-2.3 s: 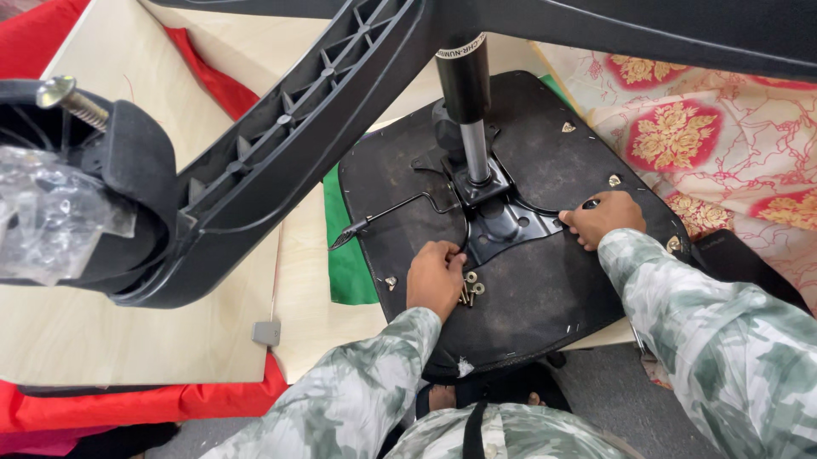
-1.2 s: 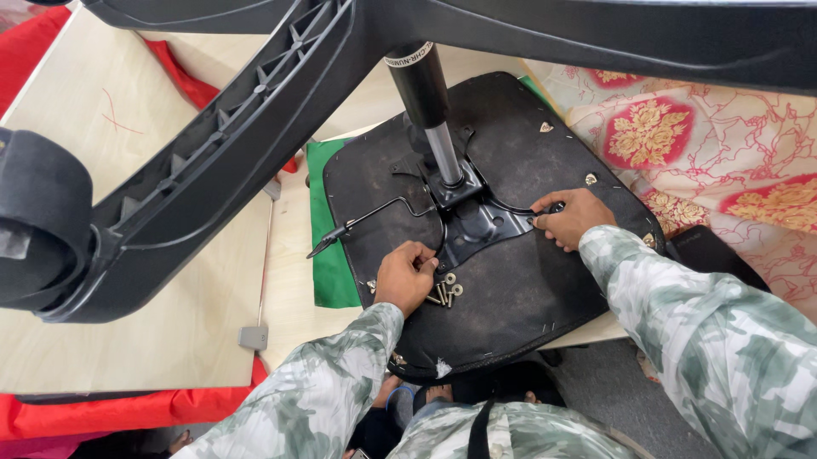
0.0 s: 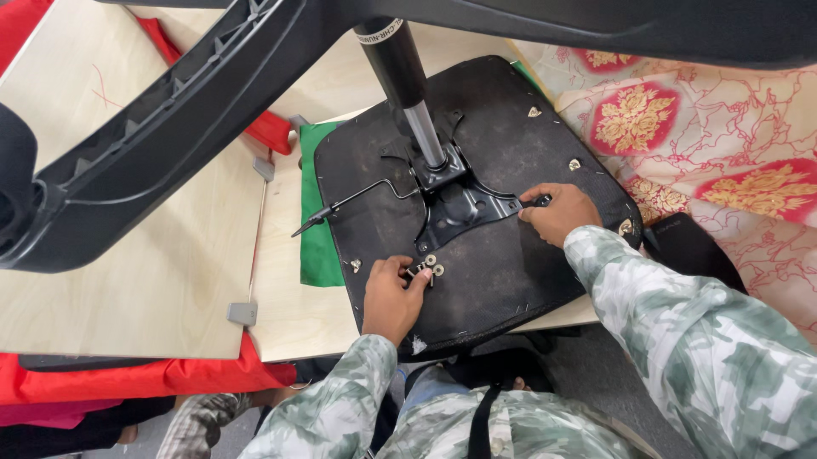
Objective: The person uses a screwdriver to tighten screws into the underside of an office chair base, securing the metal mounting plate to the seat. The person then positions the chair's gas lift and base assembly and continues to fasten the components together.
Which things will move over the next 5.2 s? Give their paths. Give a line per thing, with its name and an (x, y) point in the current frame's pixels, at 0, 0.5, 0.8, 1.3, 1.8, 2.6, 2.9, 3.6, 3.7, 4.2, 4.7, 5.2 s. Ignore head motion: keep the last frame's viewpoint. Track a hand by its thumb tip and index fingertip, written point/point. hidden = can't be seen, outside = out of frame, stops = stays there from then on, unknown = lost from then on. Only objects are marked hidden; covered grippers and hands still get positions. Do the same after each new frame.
black-handled screwdriver: (540, 201) (546, 205) (556, 216) (504, 181) (495, 152) (486, 162) (484, 158) (481, 153) (470, 170) (476, 176) (474, 170) (469, 164)
metal screw: hidden (425, 265) (443, 248) (481, 221) stops
left hand: (426, 272)/(410, 264) (430, 267)/(425, 263) (443, 236)/(442, 232) (477, 217)/(480, 206) (483, 223)/(490, 213) (485, 226)/(484, 216) stops
right hand: (523, 215)/(522, 203) (526, 218)/(529, 209) (531, 225)/(533, 224) (500, 157)/(513, 124) (479, 135)/(492, 108) (468, 157)/(483, 126) (465, 152)/(480, 121) (467, 138)/(478, 120) (480, 127)/(470, 123) (461, 129)/(459, 142) (486, 116)/(463, 131) (443, 150)/(466, 152)

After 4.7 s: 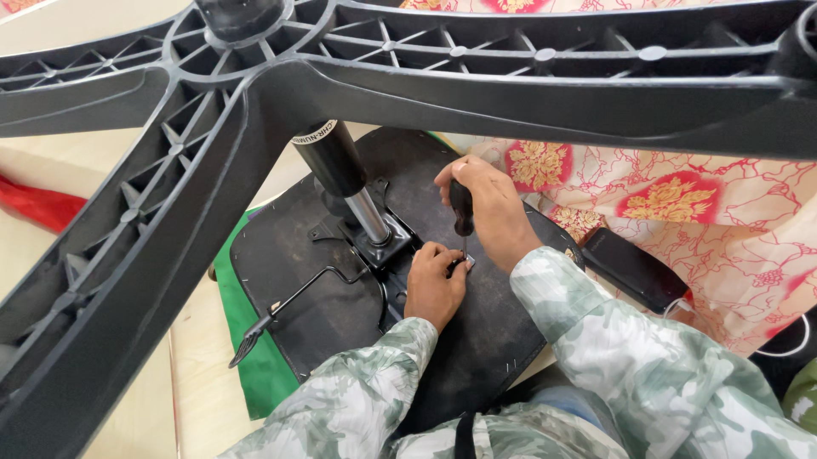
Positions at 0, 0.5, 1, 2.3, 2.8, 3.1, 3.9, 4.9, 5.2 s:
black-handled screwdriver: (462, 215) (452, 211) (459, 207) (456, 218) (459, 208) (446, 209) hidden (452, 216) (445, 214)
right hand: (461, 164)/(439, 182) (424, 205)/(445, 201) (423, 168)/(438, 206) (422, 164)/(415, 189) (454, 160)/(437, 179) (429, 177)/(431, 181) (470, 128)/(453, 163) (454, 169)/(433, 195) (430, 171)/(437, 189)

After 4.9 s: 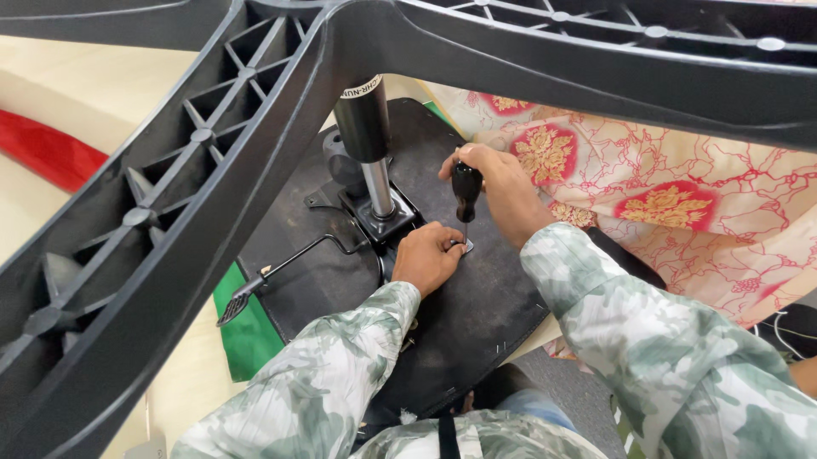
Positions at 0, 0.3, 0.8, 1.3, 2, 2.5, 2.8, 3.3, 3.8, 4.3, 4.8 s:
right hand: (473, 149)/(448, 176) (448, 150)/(453, 170) (444, 144)/(442, 173) (465, 144)/(445, 162) (445, 145)/(438, 171) (469, 139)/(452, 160) (442, 163)/(448, 172) (454, 139)/(444, 163) (467, 154)/(448, 167) (460, 170)/(460, 168) (478, 142)/(460, 166)

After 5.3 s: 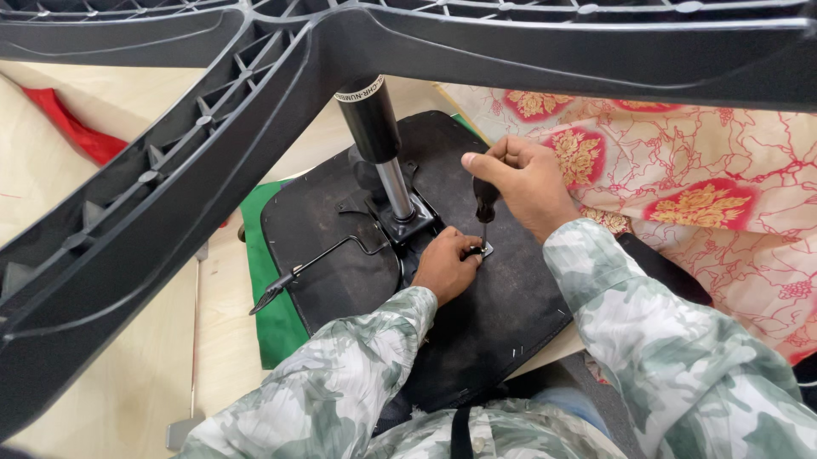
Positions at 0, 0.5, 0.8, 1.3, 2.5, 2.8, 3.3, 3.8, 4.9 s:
black-handled screwdriver: (485, 201) (482, 204) (478, 194) (485, 200) (478, 182) (472, 179) (471, 195) (478, 174) (482, 185)
left hand: (480, 260)/(481, 244) (473, 254)/(480, 244) (473, 254)/(477, 242) (474, 251)/(478, 241) (477, 256)/(478, 238) (475, 262)/(478, 241) (466, 259)/(467, 236) (472, 256)/(474, 239) (475, 260)/(474, 240)
right hand: (473, 158)/(480, 172) (461, 151)/(456, 179) (479, 139)/(463, 160) (471, 156)/(473, 169) (450, 177)/(457, 184) (442, 161)/(448, 192) (462, 159)/(453, 178) (449, 156)/(444, 177) (457, 159)/(449, 166)

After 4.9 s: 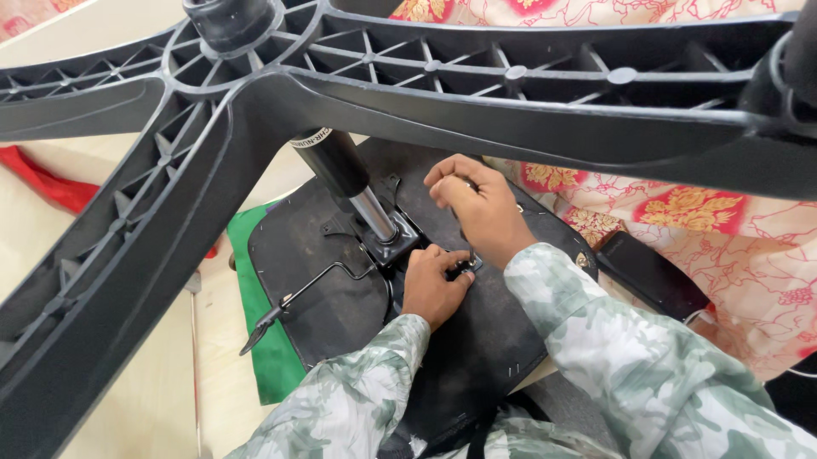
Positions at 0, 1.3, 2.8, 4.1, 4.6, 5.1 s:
black-handled screwdriver: (467, 210) (464, 204) (448, 207) (453, 189) (476, 223) (477, 220)
right hand: (438, 183)/(430, 191) (432, 184)/(425, 200) (440, 163)/(440, 198) (430, 174)/(439, 182) (452, 181)/(473, 187) (447, 162)/(459, 194)

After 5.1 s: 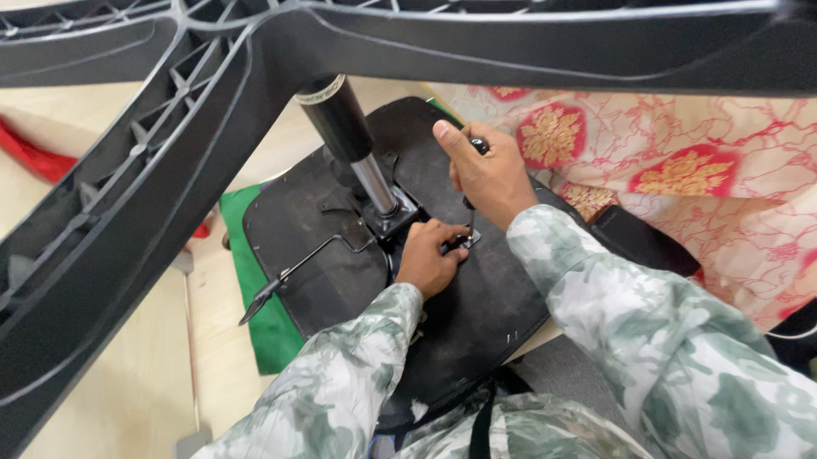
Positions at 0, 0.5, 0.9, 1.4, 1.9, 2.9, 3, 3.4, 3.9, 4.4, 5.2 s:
black-handled screwdriver: (474, 185) (451, 197) (471, 197) (457, 184) (457, 194) (446, 188) (452, 184) (455, 192) (453, 184) (463, 187) (435, 189)
right hand: (444, 127)/(456, 161) (428, 158)/(428, 176) (449, 145)/(445, 160) (456, 137)/(445, 152) (430, 166)/(453, 174) (424, 140)/(431, 166) (430, 136)/(442, 155) (435, 137)/(427, 163) (443, 133)/(431, 157) (437, 139)/(432, 155) (400, 147)/(411, 159)

